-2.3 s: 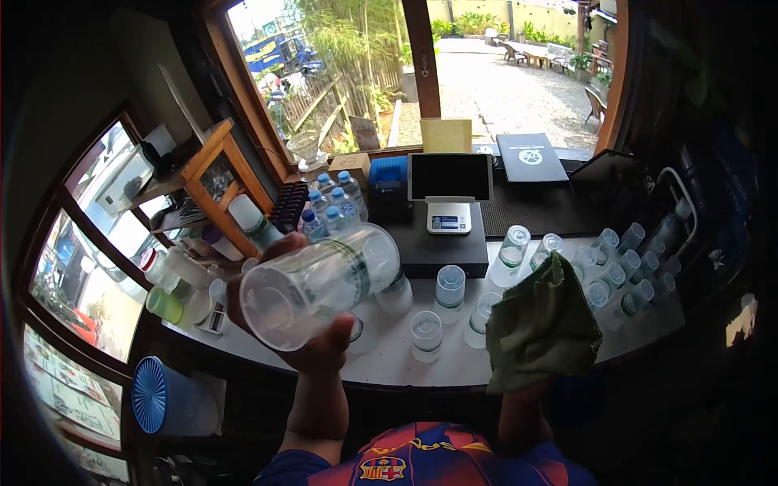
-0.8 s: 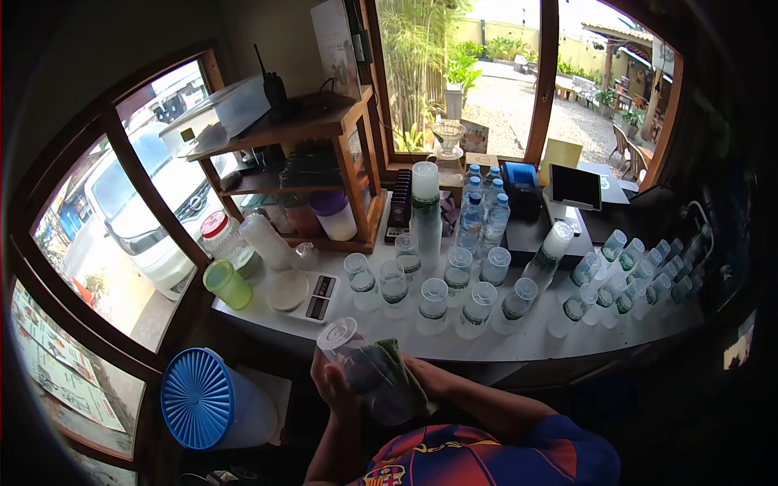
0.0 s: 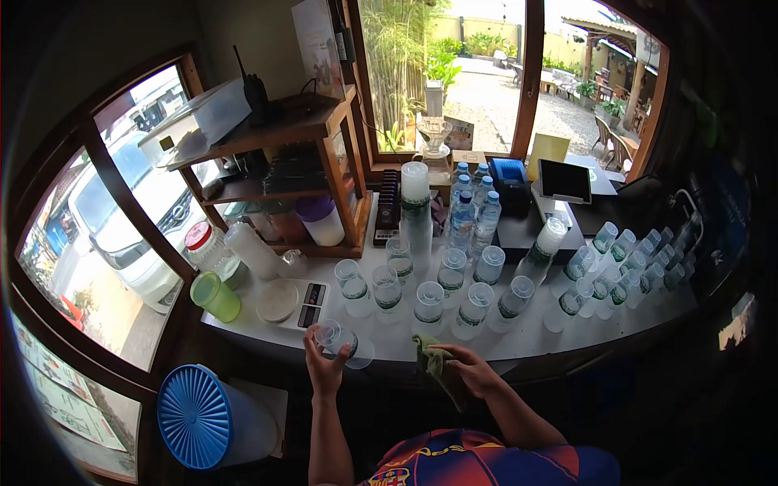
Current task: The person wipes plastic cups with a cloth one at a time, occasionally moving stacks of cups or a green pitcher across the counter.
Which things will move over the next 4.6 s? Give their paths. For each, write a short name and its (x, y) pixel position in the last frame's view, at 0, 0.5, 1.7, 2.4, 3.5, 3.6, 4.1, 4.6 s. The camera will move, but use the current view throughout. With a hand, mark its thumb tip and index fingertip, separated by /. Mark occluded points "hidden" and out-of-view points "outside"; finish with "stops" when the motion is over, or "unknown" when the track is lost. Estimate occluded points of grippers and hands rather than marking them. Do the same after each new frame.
green cloth: (435, 367) (475, 369) (630, 295) (671, 260) (654, 317) (646, 343) (658, 353) (674, 312)
clear plastic cup with green print: (340, 344) (344, 283) (365, 276) (365, 276) (365, 276) (365, 276) (365, 276) hidden
clear plastic cup with green print: hidden hidden (554, 241) (642, 243) (615, 350) (610, 359) (645, 357) (645, 313)
left hand: (348, 346)/(317, 326) (354, 286)/(328, 266) (575, 243)/(555, 207) (670, 255)/(641, 206) (649, 353)/(620, 330) (643, 361)/(613, 341) (670, 367)/(647, 340) (661, 314)/(645, 299)
right hand: (445, 365)/(431, 350) (481, 366)/(471, 350) (646, 301)/(629, 290) (672, 279)/(672, 251) (654, 345)/(658, 308) (640, 372)/(653, 335) (651, 376)/(666, 348) (683, 315)/(677, 310)

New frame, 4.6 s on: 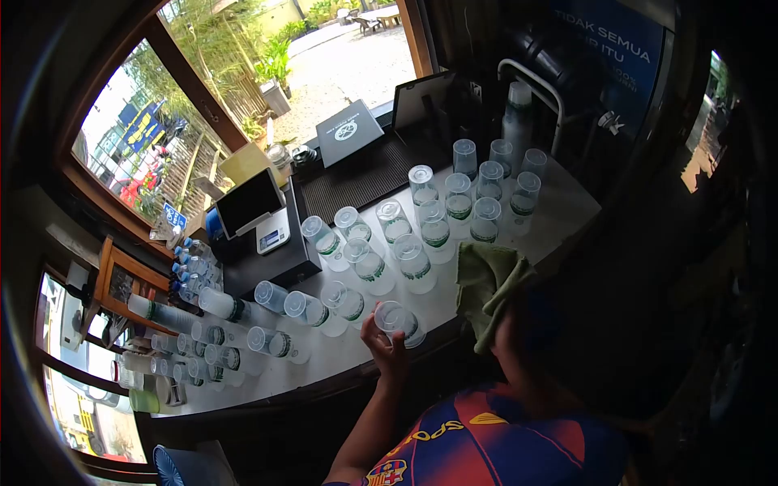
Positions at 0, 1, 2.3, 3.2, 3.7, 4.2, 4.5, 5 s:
green cloth: (489, 289) (467, 242) (396, 319) (518, 287) (490, 254) (515, 249) (528, 234) (507, 246)
clear plastic cup with green print: (399, 323) (399, 300) stops
clear plastic cup with green print: hidden (222, 304) (372, 343) (492, 286) (484, 295) (504, 299) (473, 286) (451, 274)
left hand: (403, 335)/(370, 315) (222, 303)/(193, 290) (430, 365)/(349, 317) (549, 291)/(472, 255) (514, 311)/(461, 274) (534, 297)/(493, 267) (501, 286)/(461, 269) (484, 283)/(431, 274)
right hand: (511, 292)/(502, 279) (501, 241)/(480, 227) (419, 358)/(408, 296) (500, 320)/(502, 274) (521, 303)/(501, 250) (520, 282)/(518, 246) (547, 235)/(532, 225) (532, 243)/(517, 237)

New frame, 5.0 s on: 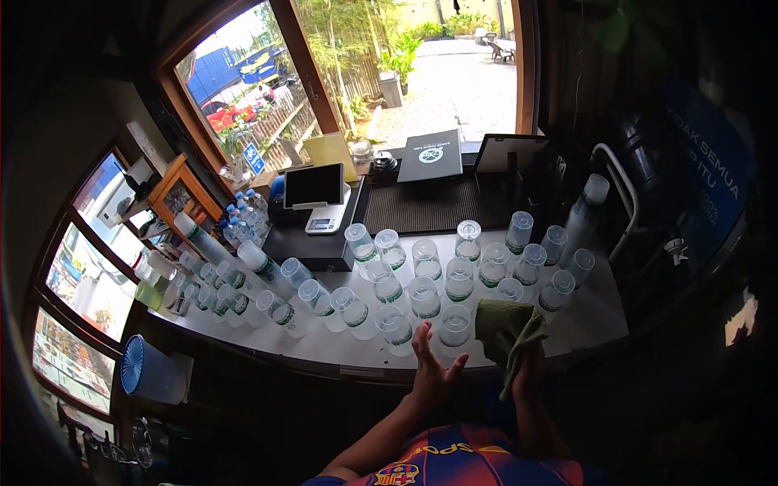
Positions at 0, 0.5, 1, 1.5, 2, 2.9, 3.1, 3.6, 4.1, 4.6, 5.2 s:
green cloth: (508, 334) (474, 326) (420, 321) (423, 322) (508, 346) (496, 351) (515, 345) (498, 353) (494, 346) (499, 362) (489, 362)
clear plastic cup with green print: hidden hidden (253, 252) (247, 250) (252, 247) (187, 170) (297, 290) (475, 385) (473, 379) (463, 372) (448, 385)
left hand: (466, 356)/(422, 327) (253, 246)/(232, 226) (249, 237)/(245, 231) (246, 243)/(244, 227) (249, 243)/(243, 221) (161, 185)/(139, 139) (282, 325)/(254, 253) (483, 404)/(458, 367) (488, 386)/(469, 362) (464, 387)/(448, 354) (449, 392)/(431, 364)
right hand: (530, 343)/(523, 330) (479, 329)/(492, 307) (415, 326)/(442, 314) (426, 319)/(447, 303) (513, 323)/(524, 299) (501, 348)/(533, 328) (481, 360)/(542, 351) (464, 392)/(491, 350) (464, 382)/(490, 338) (483, 384)/(471, 350) (483, 381)/(461, 353)

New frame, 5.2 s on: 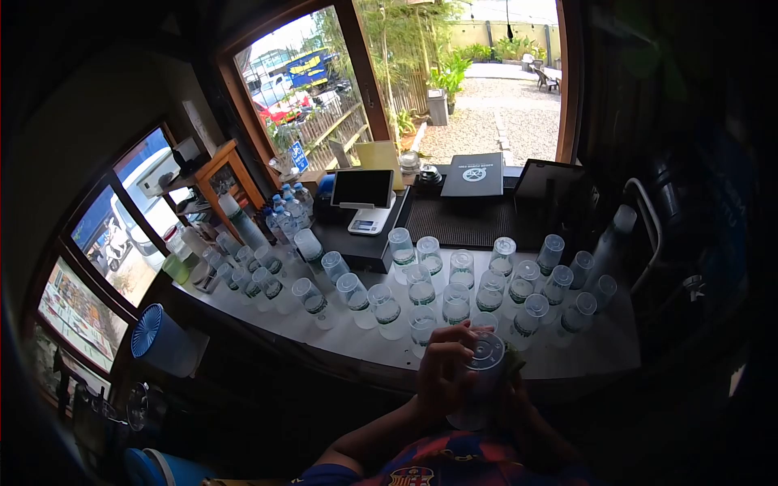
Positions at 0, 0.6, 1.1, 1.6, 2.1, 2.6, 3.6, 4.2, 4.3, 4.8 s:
green cloth: (513, 362) (522, 363) (530, 360) (537, 364) (569, 369) (546, 375) (452, 331) (413, 312) (400, 301) (267, 281)
clear plastic cup with green print: (479, 371) (488, 365) (503, 353) (505, 355) (513, 345) stops
clear plastic cup with green print: hidden hidden hidden hidden hidden hidden (304, 243) (244, 199) (226, 199) (249, 295)
left hand: (479, 376)/(466, 350) (484, 370)/(477, 343) (521, 367)/(490, 331) (516, 347)/(491, 320) (528, 356)/(523, 336) (531, 357)/(523, 331) (306, 246)/(302, 224) (241, 208)/(229, 186) (220, 210)/(204, 189) (250, 311)/(246, 269)
right hand: (506, 378)/(488, 353) (498, 387)/(490, 354) (522, 379)/(526, 354) (548, 381)/(541, 368) (582, 377)/(582, 368) (563, 378)/(562, 369) (472, 337)/(474, 320) (403, 328)/(440, 318) (384, 320)/(429, 308) (260, 318)/(262, 266)

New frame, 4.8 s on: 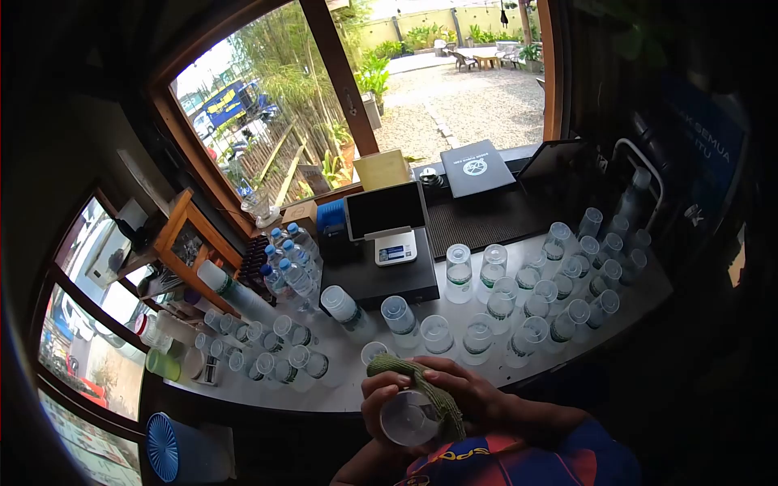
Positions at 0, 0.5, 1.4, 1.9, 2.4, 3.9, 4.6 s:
green cloth: (425, 386) (592, 379) (647, 341) (631, 341) (649, 339) (642, 337) (656, 356)
clear plastic cup with green print: (411, 419) (612, 393) (627, 385) (632, 378) (615, 381) (642, 358) (632, 309)
left hand: (427, 437)/(376, 386) (591, 425)/(556, 377) (621, 417)/(609, 394) (620, 404)/(607, 371) (588, 387)/(587, 381) (643, 390)/(623, 371) (630, 329)/(619, 308)
right hand: (431, 435)/(423, 373) (586, 422)/(593, 360) (648, 365)/(639, 338) (631, 347)/(623, 348) (648, 351)/(646, 348) (646, 346)/(628, 340) (662, 352)/(658, 341)

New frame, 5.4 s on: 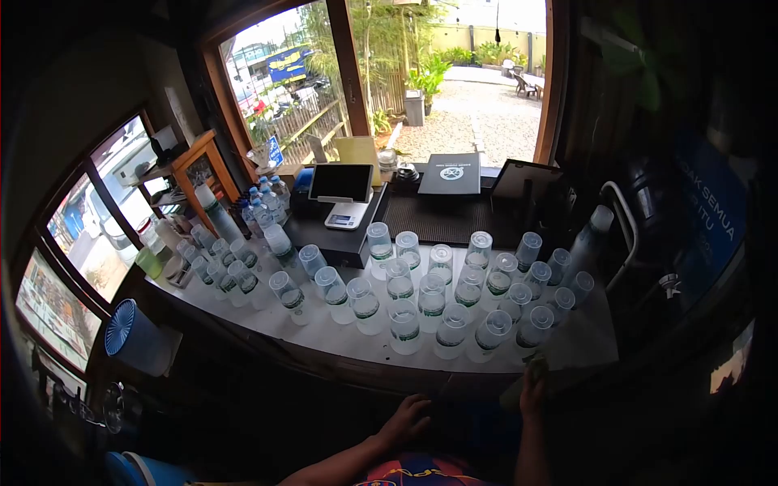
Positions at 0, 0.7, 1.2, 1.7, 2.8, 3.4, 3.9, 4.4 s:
green cloth: (532, 371) (538, 391) (507, 421) (533, 368) (449, 462) outside (566, 402) hidden
clear plastic cup with green print: (280, 244) (280, 244) (267, 230) (168, 233) (425, 450) outside (542, 420) (575, 330)
left hand: (431, 421)/(429, 401) (275, 239)/(259, 217) (264, 225)/(256, 205) (130, 264)/(104, 244) (416, 462)/(414, 417) outside/(421, 469) (552, 430)/(565, 389) (579, 355)/(573, 325)
right hand: (529, 371)/(535, 362) (545, 404)/(559, 398) (513, 431)/(526, 424) (519, 386)/(542, 367) (439, 471)/(452, 440) outside/(447, 470) (544, 428)/(566, 403) (572, 346)/(590, 331)

